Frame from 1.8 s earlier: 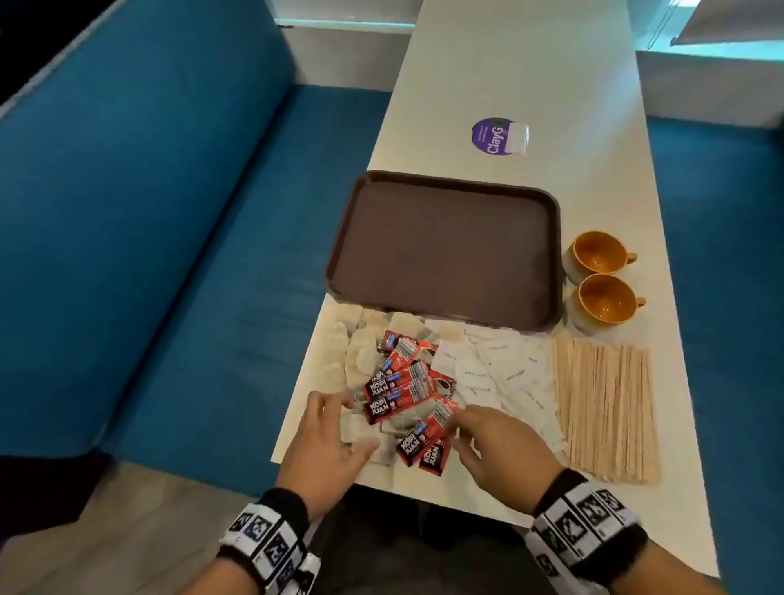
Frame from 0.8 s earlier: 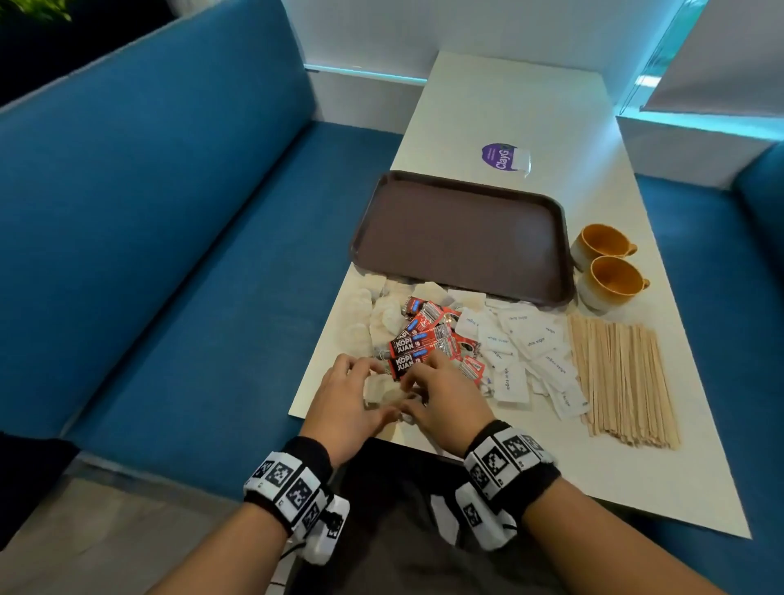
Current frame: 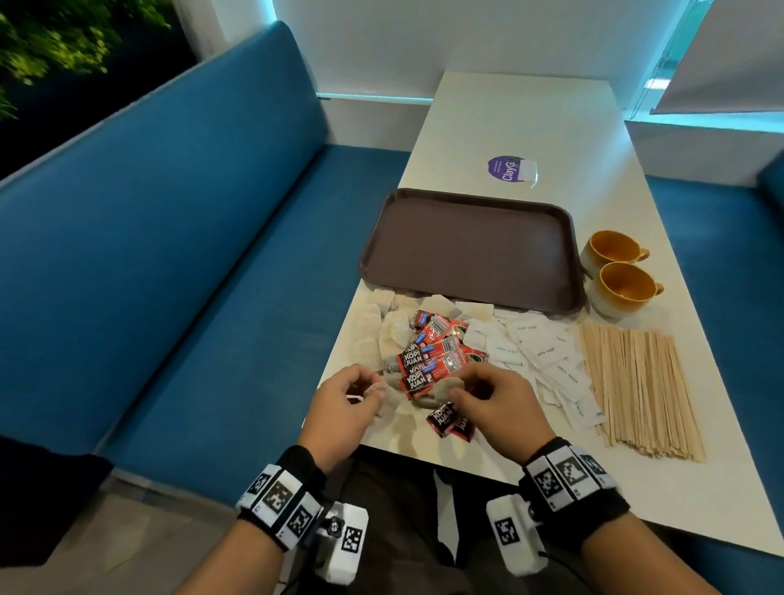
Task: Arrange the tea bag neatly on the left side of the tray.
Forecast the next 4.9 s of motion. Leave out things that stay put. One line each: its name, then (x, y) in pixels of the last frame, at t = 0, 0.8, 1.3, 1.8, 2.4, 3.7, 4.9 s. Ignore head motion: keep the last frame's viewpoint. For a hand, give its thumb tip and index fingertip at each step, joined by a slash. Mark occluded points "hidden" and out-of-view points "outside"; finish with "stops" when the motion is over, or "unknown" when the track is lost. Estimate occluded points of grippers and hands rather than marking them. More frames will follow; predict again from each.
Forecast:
bunch of tea bags: (374, 390) (404, 381) (405, 379) (384, 384) (318, 378) (346, 379) (333, 373)
left hand: (381, 391)/(381, 393) (395, 355)/(396, 357) (376, 353)/(402, 361) (414, 404)/(426, 360) (328, 362)/(338, 374) (371, 380)/(380, 378) (338, 350)/(359, 356)
right hand: (449, 391)/(451, 390) (412, 367)/(414, 366) (415, 370)/(411, 347) (393, 384)/(396, 376) (370, 405)/(374, 385) (355, 374)/(354, 370) (380, 334)/(385, 328)

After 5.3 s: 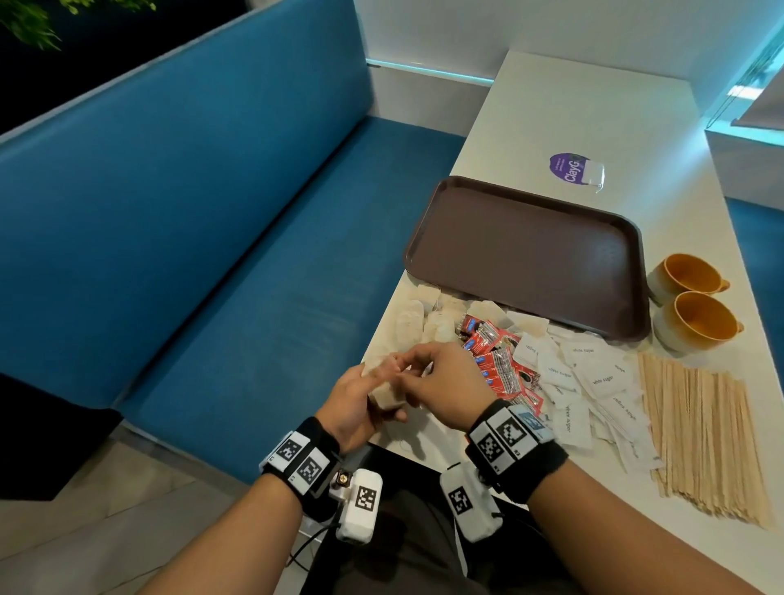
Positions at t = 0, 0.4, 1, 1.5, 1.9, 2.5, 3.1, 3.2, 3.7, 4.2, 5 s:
bunch of tea bags: (385, 390) (375, 370) (378, 364) (398, 382) (393, 367) (384, 363) (397, 374) (401, 380) (393, 363) (389, 366) (404, 379)
white tea bag: hidden hidden hidden hidden hidden (435, 342) (424, 360) (410, 382) hidden hidden hidden
left hand: (396, 349)/(415, 361) (406, 382)/(407, 357) (403, 388)/(403, 356) (379, 337)/(429, 357) (417, 383)/(424, 366) (409, 362)/(413, 348) (384, 337)/(423, 350) (378, 334)/(426, 354) (418, 381)/(424, 353) (404, 362)/(417, 348) (378, 333)/(425, 354)
right hand: (395, 377)/(393, 371) (463, 329)/(442, 310) (462, 323)/(469, 325) (409, 383)/(413, 379) (419, 352)/(420, 344) (432, 359)/(441, 331) (432, 347)/(434, 348) (414, 373)/(415, 373) (427, 324)/(429, 315) (428, 342)/(436, 331) (412, 376)/(408, 367)

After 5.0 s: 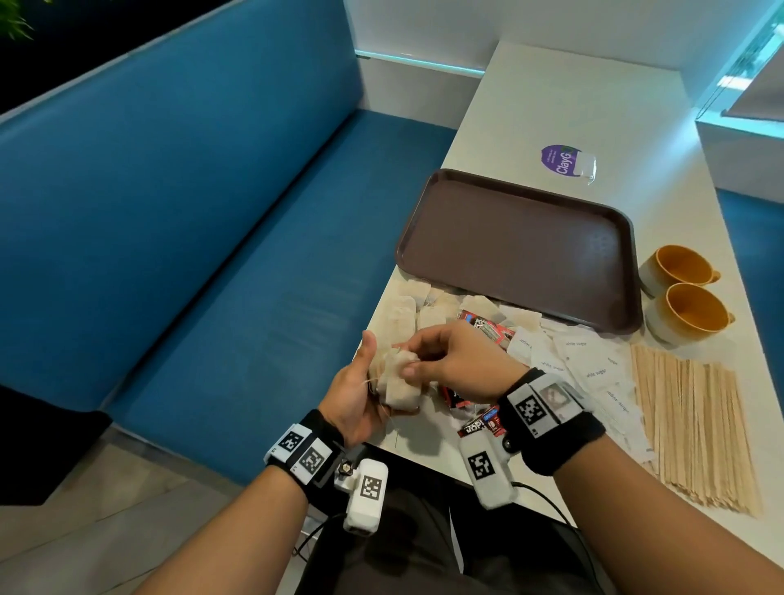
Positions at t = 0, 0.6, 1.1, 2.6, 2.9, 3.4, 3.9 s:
bunch of tea bags: (396, 377) (375, 361) (369, 356) (391, 363) (387, 362) (396, 362) (401, 373)
left hand: (369, 331)/(417, 351) (404, 378)/(406, 341) (408, 379)/(396, 336) (404, 352)/(405, 342) (407, 371)/(405, 342) (422, 380)/(416, 346) (373, 333)/(414, 345)
right hand: (404, 374)/(400, 364) (411, 309)/(413, 302) (404, 330)/(404, 330) (428, 362)/(418, 350) (437, 360)/(427, 334) (429, 374)/(417, 344) (426, 374)/(418, 359)

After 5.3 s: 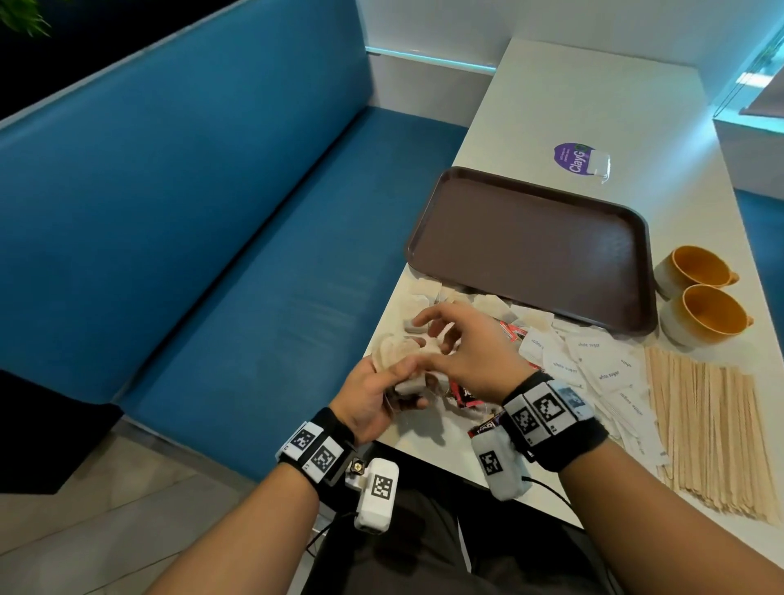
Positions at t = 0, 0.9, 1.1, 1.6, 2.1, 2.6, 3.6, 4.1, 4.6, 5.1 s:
bunch of tea bags: (399, 359) (394, 357) (396, 358) (401, 361) (390, 359) (392, 359) (426, 335) (394, 338) hidden hidden
white tea bag: (492, 305) (492, 305) (492, 305) (492, 305) (488, 306) (501, 303) (470, 314) (479, 190) hidden hidden
white tea bag: hidden (456, 316) (452, 324) (413, 359) hidden hidden hidden hidden hidden hidden
left hand: (422, 357)/(425, 345) (419, 368)/(417, 335) (420, 372)/(418, 339) (433, 369)/(438, 351) (420, 372)/(418, 343) (425, 362)/(421, 346) (456, 344)/(457, 325) (428, 345)/(415, 344) unknown
right hand: (416, 355)/(416, 327) (463, 312)/(469, 315) (462, 318)/(465, 313) (416, 360)/(418, 358) (501, 300)/(500, 293) (504, 300)/(508, 300) (483, 301)/(483, 301) (487, 172)/(486, 176) unknown

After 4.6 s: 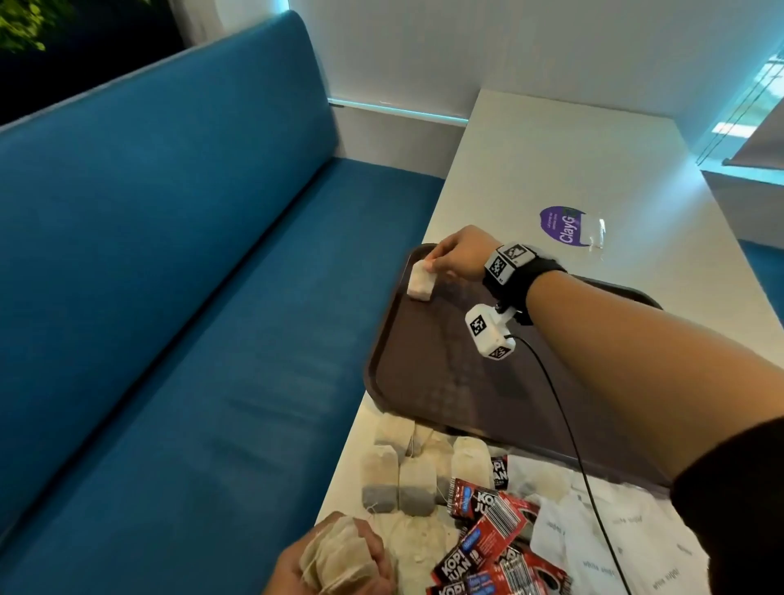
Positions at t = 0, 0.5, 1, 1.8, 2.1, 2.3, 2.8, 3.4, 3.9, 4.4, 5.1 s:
white tea bag: hidden hidden hidden (364, 593) outside (429, 505) (449, 299) (427, 268) (420, 266) stops

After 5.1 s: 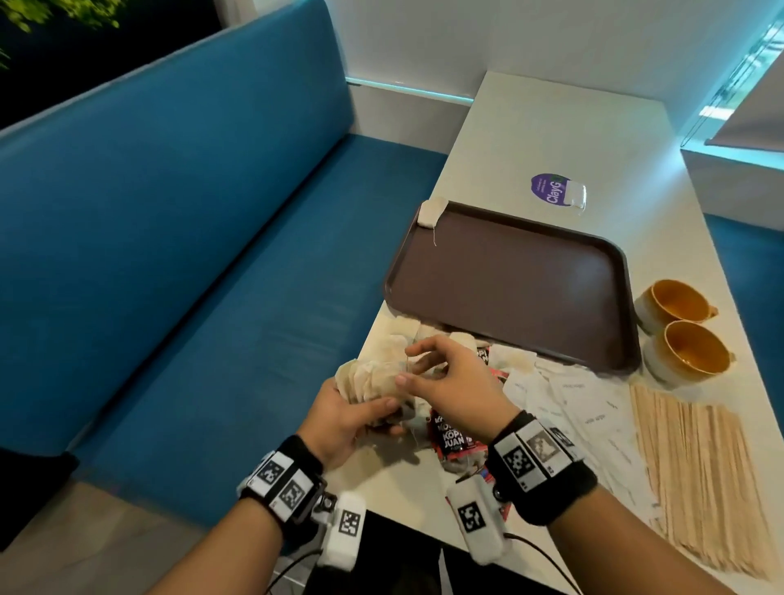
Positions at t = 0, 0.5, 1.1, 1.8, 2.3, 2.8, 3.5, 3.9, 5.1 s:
white tea bag: (392, 380) (410, 389) (453, 207) (426, 224) stops
white tea bag: hidden hidden hidden hidden hidden hidden (400, 381) (405, 383) (421, 238)
left hand: (403, 403)/(401, 379) (392, 383)/(400, 376) (401, 387)/(404, 373) (404, 404)/(396, 382) (405, 399)/(396, 381) (399, 390)/(402, 367) (399, 399)/(401, 372) (398, 399)/(400, 373) (396, 391)/(398, 374)
right hand: (397, 377)/(407, 356) (427, 375)/(419, 383) (463, 200)/(462, 205) (431, 214)/(433, 213) (450, 209)/(442, 206) (457, 202)/(452, 189) (404, 378)/(411, 355) (420, 367)/(417, 376) (430, 226)/(432, 229)

